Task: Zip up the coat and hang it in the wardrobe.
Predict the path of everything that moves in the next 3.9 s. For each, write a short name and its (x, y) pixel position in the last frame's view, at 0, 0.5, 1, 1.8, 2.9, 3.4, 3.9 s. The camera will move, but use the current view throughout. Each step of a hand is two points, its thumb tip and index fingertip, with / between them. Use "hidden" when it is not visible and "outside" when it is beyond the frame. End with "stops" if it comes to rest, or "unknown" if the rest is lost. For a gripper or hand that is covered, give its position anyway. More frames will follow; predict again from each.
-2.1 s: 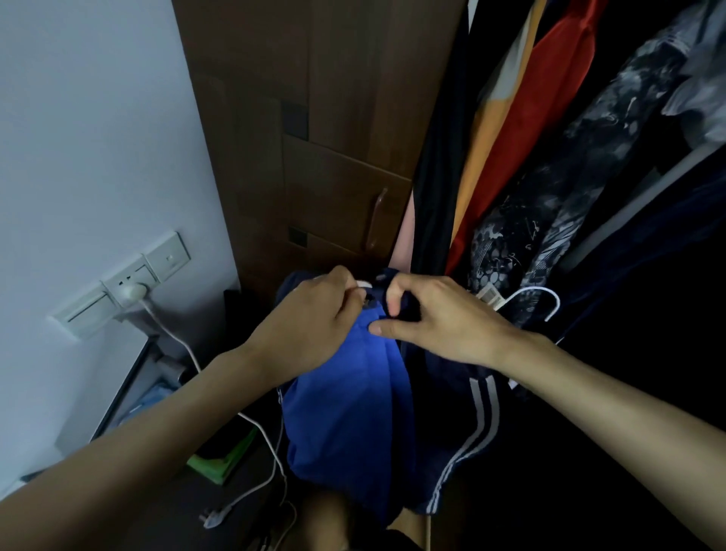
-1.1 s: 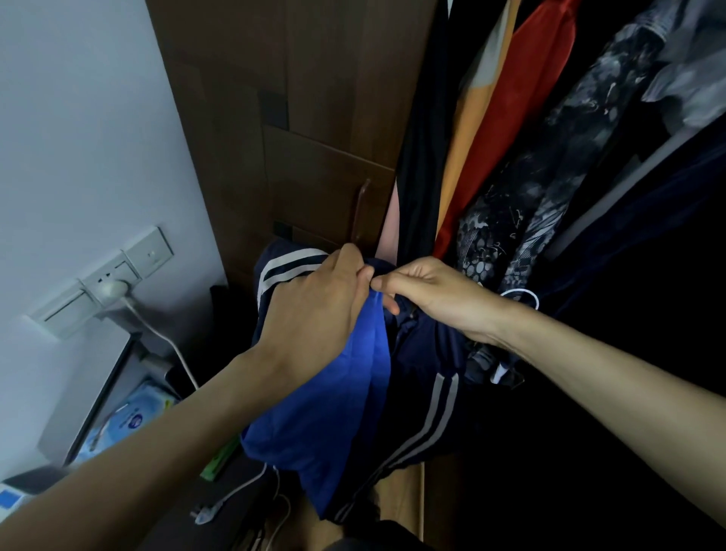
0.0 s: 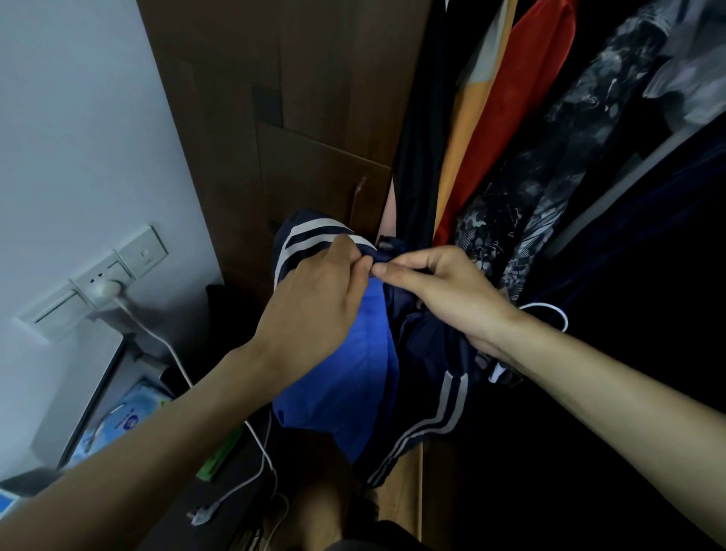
navy and blue jacket with white stripes: (372, 352) (372, 364) (390, 346) (391, 377) (371, 379) (369, 374) (362, 378)
white wire hanger with tag: (524, 308) (532, 330) (549, 311) (526, 300) (514, 299) (530, 299) (531, 304)
left hand: (366, 259)/(354, 274) (383, 266)/(362, 287) (389, 267)/(373, 283) (406, 313)/(381, 282) (367, 284)/(365, 300) (362, 281)/(366, 293) (370, 286)/(377, 282)
right hand: (376, 270)/(367, 275) (389, 279)/(384, 276) (408, 268)/(399, 283) (395, 294)/(393, 300) (380, 304)/(385, 326) (394, 290)/(399, 320) (390, 292)/(370, 303)

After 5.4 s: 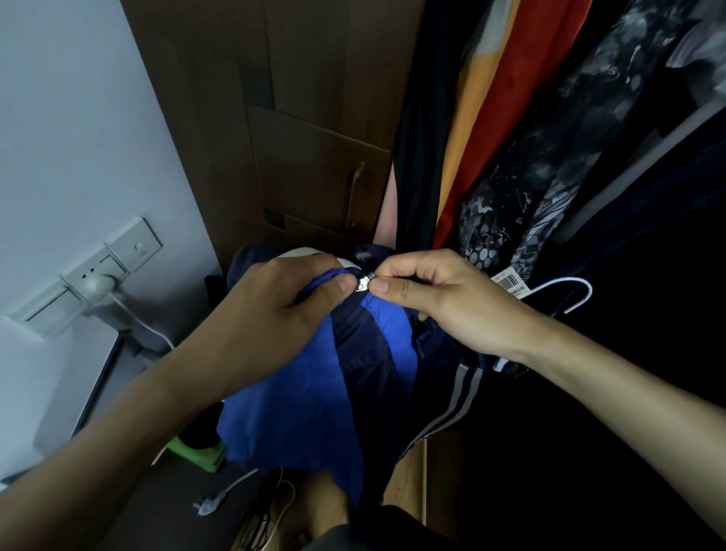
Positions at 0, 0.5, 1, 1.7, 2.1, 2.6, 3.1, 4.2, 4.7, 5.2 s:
navy and blue jacket with white stripes: (357, 375) (354, 374) (366, 385) (365, 391) (362, 393) (353, 390) (389, 374) (379, 375) hidden hidden
white wire hanger with tag: (529, 293) (524, 296) (522, 302) (518, 305) (544, 324) (552, 313) (562, 301) (535, 296) hidden hidden
left hand: (353, 269)/(359, 294) (350, 283)/(355, 299) (348, 314)/(345, 322) (344, 294)/(348, 294) (348, 309)/(360, 288) (383, 295)/(387, 278) (352, 308)/(332, 316) (342, 329)/(339, 367) unknown
right hand: (369, 282)/(383, 312) (368, 290)/(375, 317) (360, 306)/(385, 331) (350, 311)/(368, 334) (372, 305)/(356, 314) (384, 311)/(355, 304) (366, 276)/(367, 283) (355, 272)/(364, 282) unknown

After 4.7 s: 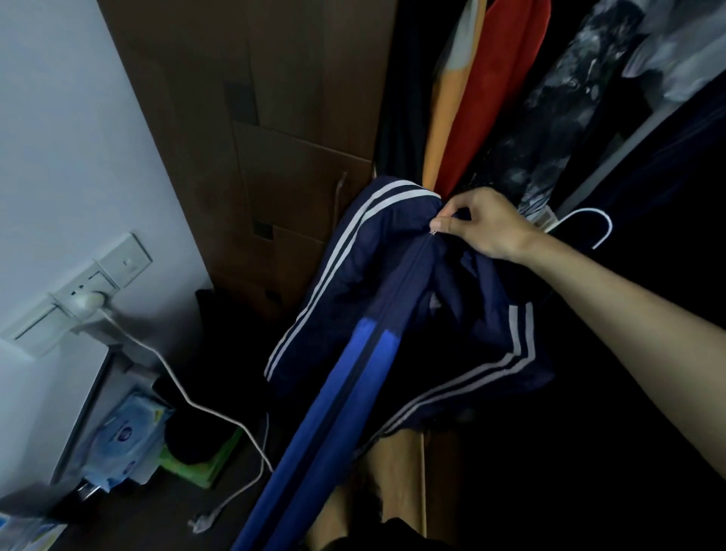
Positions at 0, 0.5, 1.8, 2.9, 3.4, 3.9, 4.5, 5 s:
navy and blue jacket with white stripes: hidden hidden (415, 395) (545, 174) outside outside (639, 47) (590, 56)
black and grey patterned garment: (556, 125) (556, 125) (556, 125) (556, 125) (556, 125) (556, 125) (548, 19) (546, 12)

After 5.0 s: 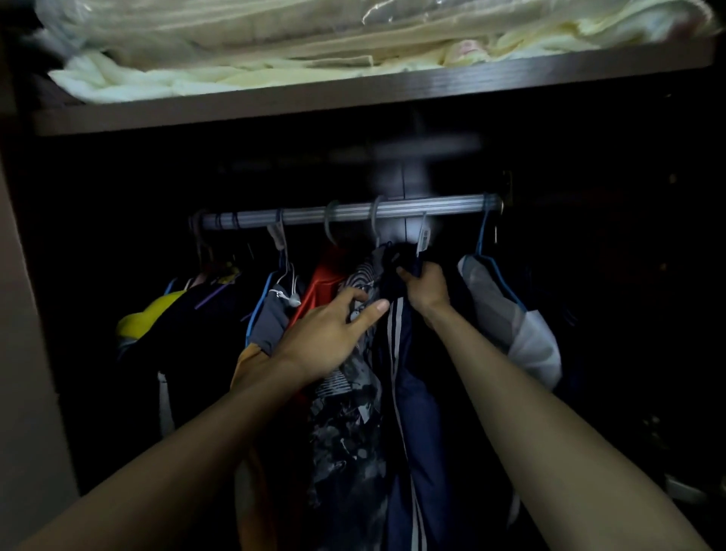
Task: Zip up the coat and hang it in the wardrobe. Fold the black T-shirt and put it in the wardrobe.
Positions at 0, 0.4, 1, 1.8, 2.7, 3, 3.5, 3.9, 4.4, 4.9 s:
navy and blue jacket with white stripes: (422, 409) (430, 389) (428, 399) (432, 502) hidden hidden hidden hidden hidden hidden
white wire hanger with tag: (421, 248) (427, 232) (424, 228) (403, 252) hidden hidden hidden hidden hidden hidden
black and grey patterned garment: (346, 415) (352, 410) (354, 420) (369, 455) hidden hidden hidden hidden hidden hidden
left hand: (385, 299)/(370, 295) (386, 309)/(374, 303) (388, 309)/(376, 304) (401, 346)/(394, 339) unknown
right hand: (398, 271)/(397, 280) (407, 257)/(406, 259) (404, 245)/(404, 250) (438, 337)/(450, 333) unknown

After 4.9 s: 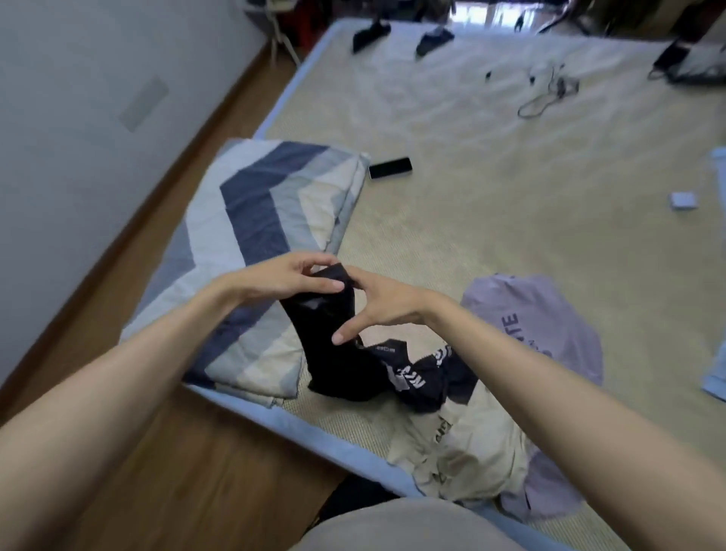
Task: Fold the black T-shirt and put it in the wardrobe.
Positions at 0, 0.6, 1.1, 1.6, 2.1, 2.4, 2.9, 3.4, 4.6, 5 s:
black printed T-shirt: (357, 347) (302, 248) (284, 125) (378, 195) (392, 330) (397, 334) (404, 332) (406, 303) outside (245, 78)
left hand: (343, 288)/(349, 284) (215, 119)/(214, 142) outside (249, 152)/(220, 138) (280, 419)/(296, 398) (328, 341)/(336, 330) (410, 246)/(402, 234) (406, 205)/(401, 209) outside outside
right hand: (340, 343)/(324, 287) (344, 209)/(393, 200) outside (497, 149)/(605, 135) (440, 476)/(453, 463) (439, 352)/(460, 346) (448, 261)/(461, 266) (445, 243)/(454, 249) outside outside

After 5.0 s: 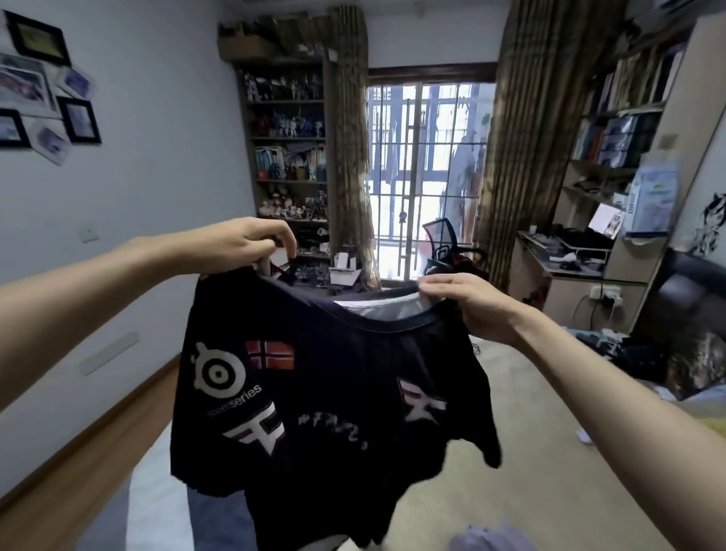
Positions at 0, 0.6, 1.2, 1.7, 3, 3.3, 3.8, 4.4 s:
black printed T-shirt: (335, 409) (275, 475) (273, 469) (228, 531) outside outside outside outside
left hand: (275, 247)/(294, 263) (229, 314)/(236, 313) (213, 298)/(221, 317) (153, 322)/(165, 351) (344, 478)/(341, 490) (350, 457)/(345, 466) (363, 469)/(363, 454) outside
right hand: (418, 291)/(412, 292) (407, 273)/(405, 305) (381, 333)/(398, 337) (352, 379)/(358, 395) (413, 491)/(419, 511) (413, 464)/(419, 479) (432, 533)/(446, 539) outside

